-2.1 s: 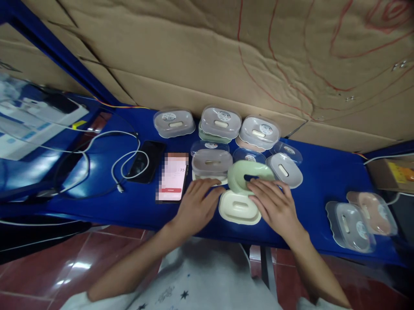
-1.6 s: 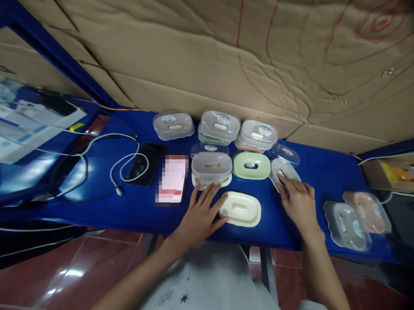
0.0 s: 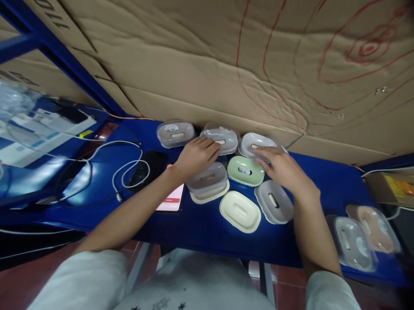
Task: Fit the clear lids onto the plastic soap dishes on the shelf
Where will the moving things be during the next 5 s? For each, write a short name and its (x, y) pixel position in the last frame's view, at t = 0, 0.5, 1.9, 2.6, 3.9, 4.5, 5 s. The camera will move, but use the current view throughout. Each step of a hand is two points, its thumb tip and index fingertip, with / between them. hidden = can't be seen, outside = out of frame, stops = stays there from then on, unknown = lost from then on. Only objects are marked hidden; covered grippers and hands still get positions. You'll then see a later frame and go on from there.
gray soap dish tray: (176, 135) (176, 135) (176, 135) (176, 135) (179, 137) (179, 138) (187, 135)
cream soap dish base: (177, 136) (177, 136) (177, 136) (177, 136) hidden (180, 141) (189, 150)
gray soap dish tray: (219, 140) (219, 138) (221, 134) (235, 141) (260, 147) (256, 143) (256, 143)
cream soap dish base: (219, 144) (220, 153) (225, 150) (252, 163) (249, 149) (247, 148) (246, 147)
gray soap dish tray: (257, 146) (267, 146) (318, 211) stops
cream soap dish base: (256, 149) (260, 158) hidden (283, 185) stops
clear lid with sticker: (265, 142) hidden (309, 171) stops
left hand: (218, 149)/(219, 148) (217, 144)/(219, 140) (198, 153)/(208, 142) (213, 145)/(216, 136) (194, 145)/(202, 134) (185, 146)/(180, 141) (184, 144)/(188, 138)
right hand: (259, 158)/(251, 149) (271, 150)/(267, 142) (248, 158)/(248, 159) (253, 155)/(252, 155) (262, 152)/(255, 143) (255, 155)/(249, 149) (255, 155)/(249, 149)

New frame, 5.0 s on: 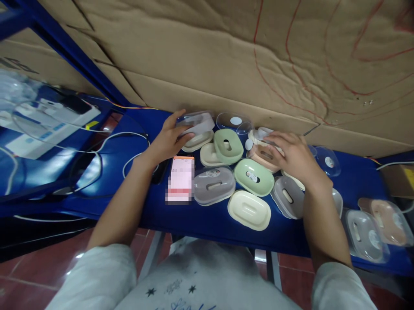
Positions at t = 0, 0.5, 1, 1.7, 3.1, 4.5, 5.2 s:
cream soap dish base: (249, 210) (247, 208) (250, 211) (252, 218) (246, 241) stops
gray soap dish tray: (214, 185) (214, 185) (214, 185) (219, 172) (213, 188) (212, 210) (210, 207)
cream soap dish base: (214, 187) (214, 187) (214, 187) (222, 188) (210, 224) hidden hidden
clear lid with sticker: (216, 160) (216, 160) (216, 160) (216, 160) (216, 160) (215, 205) (212, 204)
cream soap dish base: (197, 142) (191, 142) (184, 142) stops
gray soap dish tray: (267, 134) (279, 139) stops
left hand: (193, 136)/(195, 129) (201, 146)/(203, 135) (204, 232)/(219, 222) (215, 203)/(220, 198) (198, 241)/(204, 236) (205, 223)/(212, 215) (206, 222)/(211, 210)
right hand: (269, 147)/(261, 141) (244, 217)/(238, 206) (247, 226)/(241, 207) (249, 231)/(244, 220) (224, 205)/(216, 195) (236, 193)/(229, 187) (226, 219)/(210, 201)

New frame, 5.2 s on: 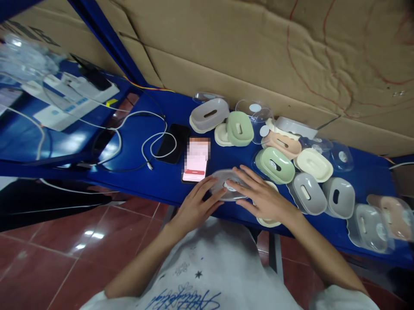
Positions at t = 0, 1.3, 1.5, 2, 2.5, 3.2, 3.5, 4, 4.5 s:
green soap dish tray: (275, 165) (275, 165) (275, 165) (275, 165) (275, 165) (274, 162) (252, 179) (242, 184) (237, 184)
cream soap dish base: (268, 209) (268, 209) (268, 209) (268, 200) (250, 192) (249, 185) (245, 187) (244, 184) (237, 184)
gray soap dish tray: (228, 185) (231, 184) (231, 184) (283, 159) (366, 164) stops
clear lid with sticker: (228, 183) (232, 183) (231, 182) (291, 160) (371, 164) stops
left hand: (220, 201)/(226, 190) (221, 199)/(228, 185) (220, 198)/(228, 186) (246, 219)/(256, 219) (243, 208)/(246, 205) (231, 199)/(238, 196) (230, 198)/(241, 190) (228, 199)/(237, 192) (228, 198)/(233, 193)
right hand: (238, 200)/(226, 181) (239, 199)/(231, 179) (238, 200)/(228, 180) (284, 183)/(314, 155) (358, 160)/(376, 163) (275, 183)/(272, 167) (260, 200)/(248, 185) (251, 206)/(244, 192) (266, 136)/(275, 130)

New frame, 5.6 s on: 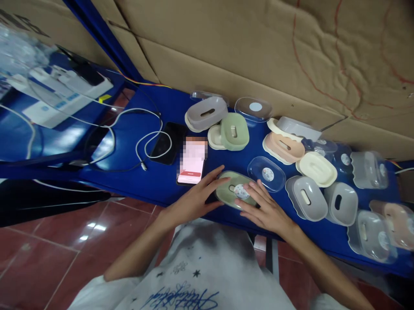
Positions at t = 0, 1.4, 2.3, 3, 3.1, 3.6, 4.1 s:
green soap dish tray: (237, 190) (142, 181) stops
gray soap dish tray: (207, 113) (207, 113) (210, 117) (235, 143) (238, 151) (232, 173) (230, 192)
green soap dish tray: (234, 131) (244, 147) (259, 189) (258, 189) (261, 191) (275, 195) (241, 132)
cream soap dish base: (217, 137) (217, 137) (217, 137) (235, 146) (238, 153) (231, 174) (231, 189)
clear lid with sticker: (239, 190) (140, 177) stops
left hand: (220, 201)/(232, 179) (148, 200)/(112, 182) (217, 135)/(223, 121) (227, 156)/(238, 149) (230, 162)/(240, 156) (226, 188)/(231, 180) (224, 203)/(230, 195)
right hand: (244, 211)/(234, 202) (240, 171)/(237, 155) (260, 208)/(260, 201) (258, 207)/(257, 199) (260, 210)/(260, 202) (274, 212)/(275, 207) (233, 138)/(232, 126)

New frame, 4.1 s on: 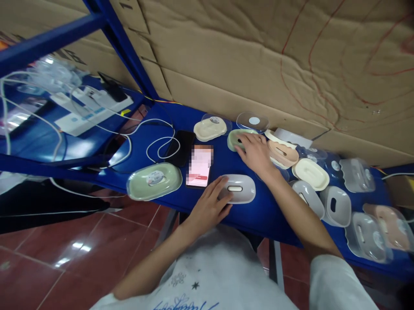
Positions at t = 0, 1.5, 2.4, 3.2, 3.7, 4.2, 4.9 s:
gray soap dish tray: (235, 189) (241, 192) (243, 169) (232, 155) stops
cream soap dish base: (210, 129) (210, 129) (209, 125) (240, 169) (231, 194) (234, 196) (239, 196)
clear lid with sticker: (217, 122) (241, 190) (242, 165) (232, 151) stops
green soap dish tray: (243, 140) (241, 142) (241, 142) (232, 130) (253, 144) (273, 195) (239, 195)
left hand: (229, 204)/(234, 196) (229, 207)/(236, 175) (214, 137)/(223, 122) (238, 196)/(238, 179) (221, 187)/(223, 181) (222, 207)/(238, 208) (226, 209)/(235, 203)
right hand: (236, 145)/(234, 136) (248, 213)/(241, 198) (242, 182)/(241, 165) (241, 133)/(234, 133) (258, 160)/(256, 151) (283, 220)/(281, 204) (258, 189)/(246, 182)

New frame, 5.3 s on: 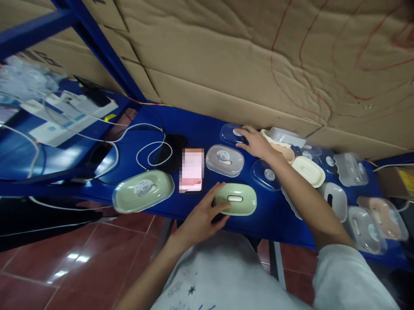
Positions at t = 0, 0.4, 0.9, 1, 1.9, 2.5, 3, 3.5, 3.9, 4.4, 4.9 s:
gray soap dish tray: (292, 204) (292, 204) (292, 204) (292, 204) (299, 198) (299, 187) (280, 177) (303, 200) (265, 210) (263, 195) (268, 191)
cream soap dish base: (300, 199) (300, 199) (300, 199) (300, 199) (279, 202) (278, 192) (261, 182) (263, 182) (263, 182) (250, 198) (255, 195)
green soap dish tray: (235, 199) (236, 197) (239, 198) (238, 198) (227, 145) stops
clear lid with sticker: (235, 133) (261, 167) (240, 195) (240, 195) (228, 141) stops
clear lid with sticker: (267, 175) (267, 175) (267, 175) (267, 175) (267, 175) (249, 172) (231, 190) (229, 172) stops
left hand: (226, 214)/(232, 206) (225, 212)/(223, 181) (226, 211)/(231, 185) (226, 211)/(232, 186) (262, 209)/(274, 194) (242, 190)/(248, 182) (226, 204)/(233, 194) (229, 186)/(233, 170) (246, 231)/(252, 211) (242, 215)/(247, 204) (246, 212)/(253, 201)
right hand: (234, 142)/(235, 128) (268, 184)/(268, 166) (248, 215)/(238, 205) (248, 214)/(239, 205) (273, 214)/(269, 200) (277, 203)/(274, 188) (259, 192)/(253, 180) (289, 219)/(289, 204) (258, 223)/(251, 209) (270, 217)/(269, 206) (264, 212)/(259, 200)

